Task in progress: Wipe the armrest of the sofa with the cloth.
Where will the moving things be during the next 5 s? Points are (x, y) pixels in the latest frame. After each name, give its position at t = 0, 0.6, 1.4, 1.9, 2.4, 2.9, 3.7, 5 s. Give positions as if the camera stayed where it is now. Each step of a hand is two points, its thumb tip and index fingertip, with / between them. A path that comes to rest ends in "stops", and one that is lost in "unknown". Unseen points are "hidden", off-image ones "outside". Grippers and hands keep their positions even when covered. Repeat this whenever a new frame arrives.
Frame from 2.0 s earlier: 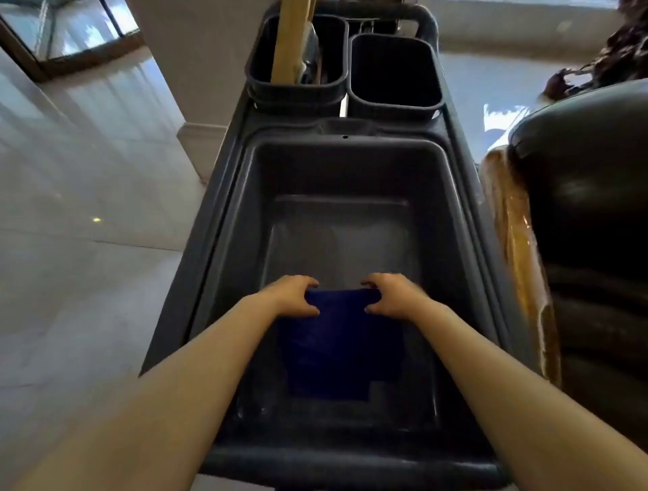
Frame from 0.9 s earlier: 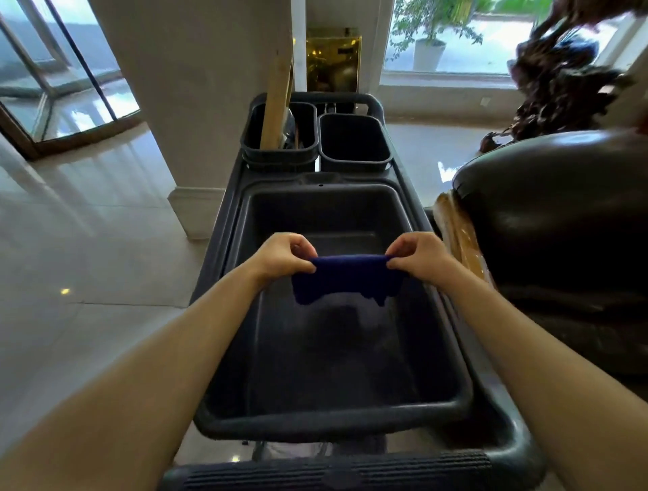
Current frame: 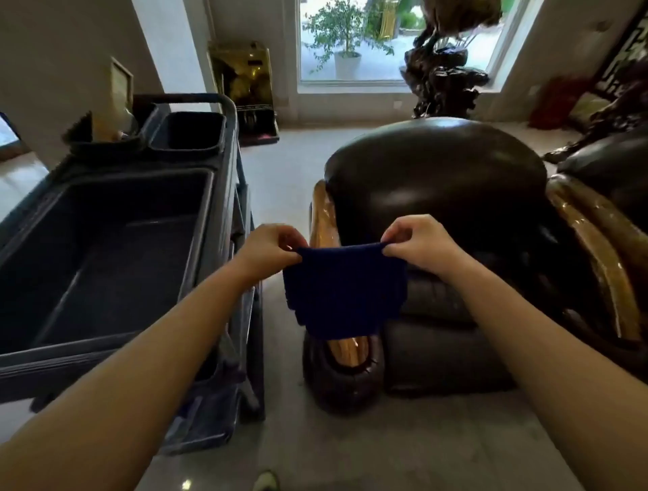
blue cloth: (346, 290) (361, 342) (348, 330) (336, 284) (331, 247) (329, 227) (327, 224) (330, 251)
left hand: (296, 260)/(308, 252) (335, 334)/(341, 329) (347, 335)/(339, 317) (334, 286)/(327, 270) (330, 248)/(324, 235) (327, 224)/(322, 213) (323, 219)/(315, 210) (321, 250)/(323, 240)
right hand: (382, 252)/(381, 245) (382, 328)/(380, 322) (352, 330)/(356, 312) (338, 280)/(348, 264) (333, 242)/(342, 227) (330, 221)/(334, 210) (326, 219)/(322, 205) (340, 253)/(337, 241)

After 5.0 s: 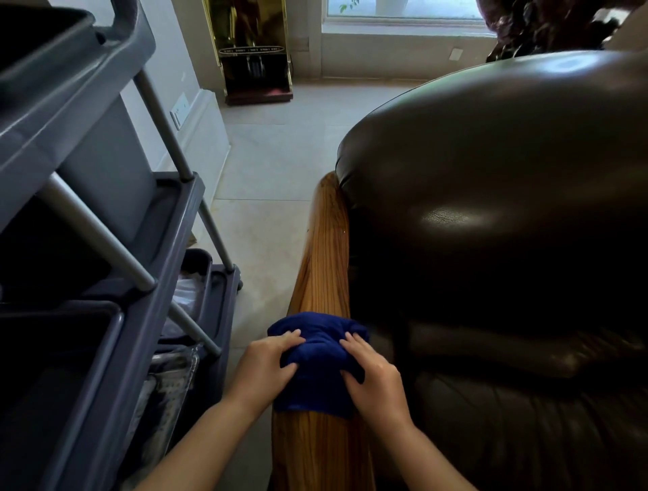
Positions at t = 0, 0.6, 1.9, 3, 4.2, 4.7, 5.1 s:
blue cloth: (319, 362) (509, 320) hidden outside outside outside outside
left hand: (298, 360)/(308, 329) (463, 267)/(479, 246) unknown
right hand: (343, 367)/(339, 333) (562, 299)/(548, 264) unknown

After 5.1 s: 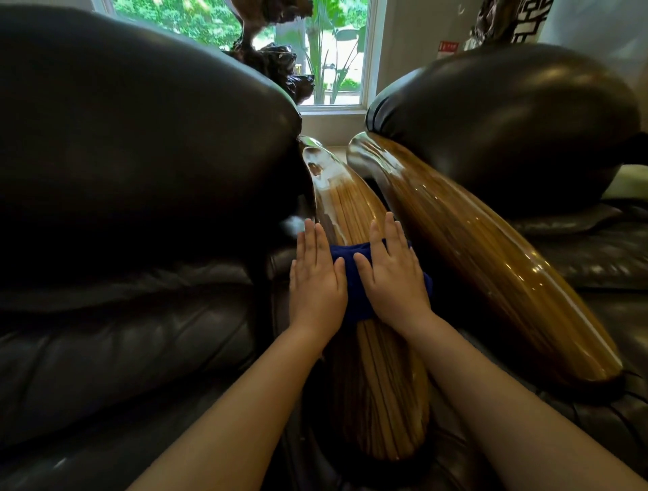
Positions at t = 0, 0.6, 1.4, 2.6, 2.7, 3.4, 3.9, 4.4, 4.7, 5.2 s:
blue cloth: (354, 282) (342, 212) (330, 167) (327, 161) (327, 160) (358, 121) (471, 8) outside outside (624, 344)
left hand: (341, 255)/(317, 221) (330, 195)/(310, 167) (320, 161)/(301, 148) (311, 161)/(306, 140) (310, 158)/(309, 142) (335, 113)/(336, 112) outside outside outside (612, 357)/(602, 331)
right hand: (356, 251)/(374, 220) (343, 187)/(361, 171) (331, 160)/(342, 145) (340, 162)/(333, 146) (342, 160)/(335, 147) (376, 112)/(370, 113) outside outside outside (646, 341)/(621, 319)

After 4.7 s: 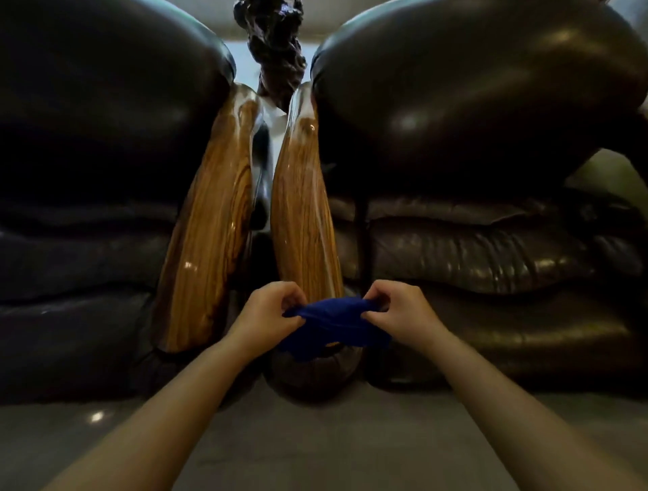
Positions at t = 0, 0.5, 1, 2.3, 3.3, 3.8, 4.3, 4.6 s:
blue cloth: (332, 324) (335, 333) (332, 335) (306, 197) (304, 139) (305, 135) (306, 149) (310, 165)
left hand: (302, 318)/(309, 304) (317, 338)/(318, 324) (316, 331)/(302, 305) (296, 176)/(282, 159) (296, 151)/(293, 122) (295, 133)/(296, 117) (294, 148)/(301, 140) (297, 162)/(304, 156)
right hand: (361, 316)/(359, 305) (357, 334)/(353, 318) (352, 322)/(352, 308) (315, 171)/(327, 154) (317, 148)/(317, 122) (315, 133)/(312, 115) (318, 145)/(316, 147) (321, 157)/(316, 158)

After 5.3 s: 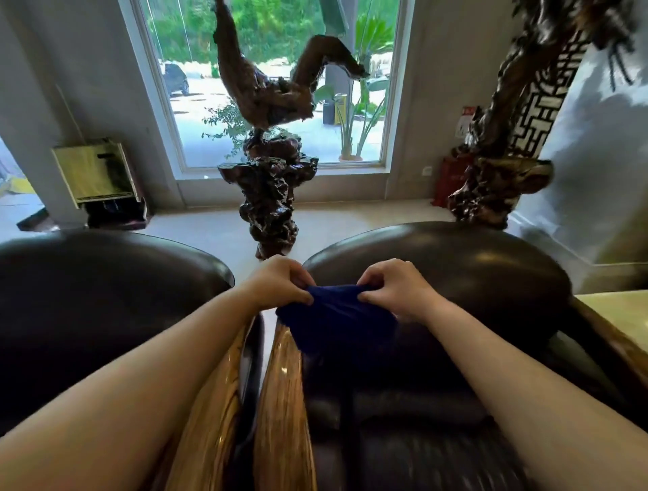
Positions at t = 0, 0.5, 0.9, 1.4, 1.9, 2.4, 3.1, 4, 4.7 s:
blue cloth: (339, 318) outside outside outside outside outside outside (621, 330) (610, 319)
left hand: (311, 300)/(316, 292) outside outside outside outside outside outside (611, 325)/(595, 312) (605, 322)/(597, 303)
right hand: (360, 298)/(356, 292) outside outside outside outside outside outside (622, 324)/(624, 312) (616, 321)/(602, 304)

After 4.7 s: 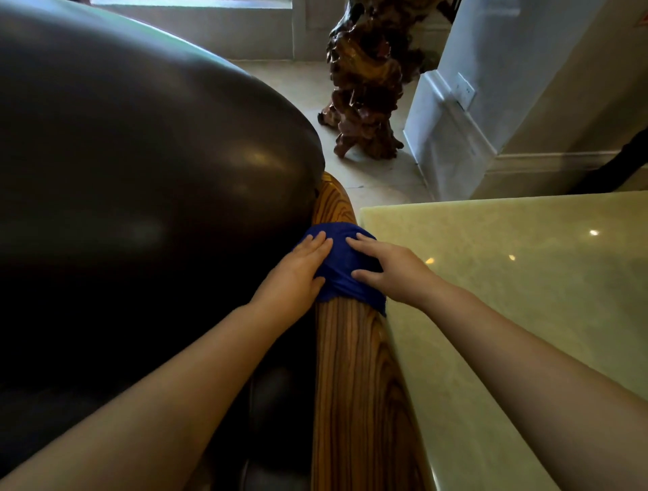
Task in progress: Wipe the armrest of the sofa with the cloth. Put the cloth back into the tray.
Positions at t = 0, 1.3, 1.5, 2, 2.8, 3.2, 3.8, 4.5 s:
blue cloth: (342, 265) (417, 335) hidden hidden hidden hidden hidden hidden
left hand: (323, 273)/(329, 230) (339, 299)/(353, 266) unknown
right hand: (352, 270)/(346, 232) (450, 281)/(457, 267) unknown

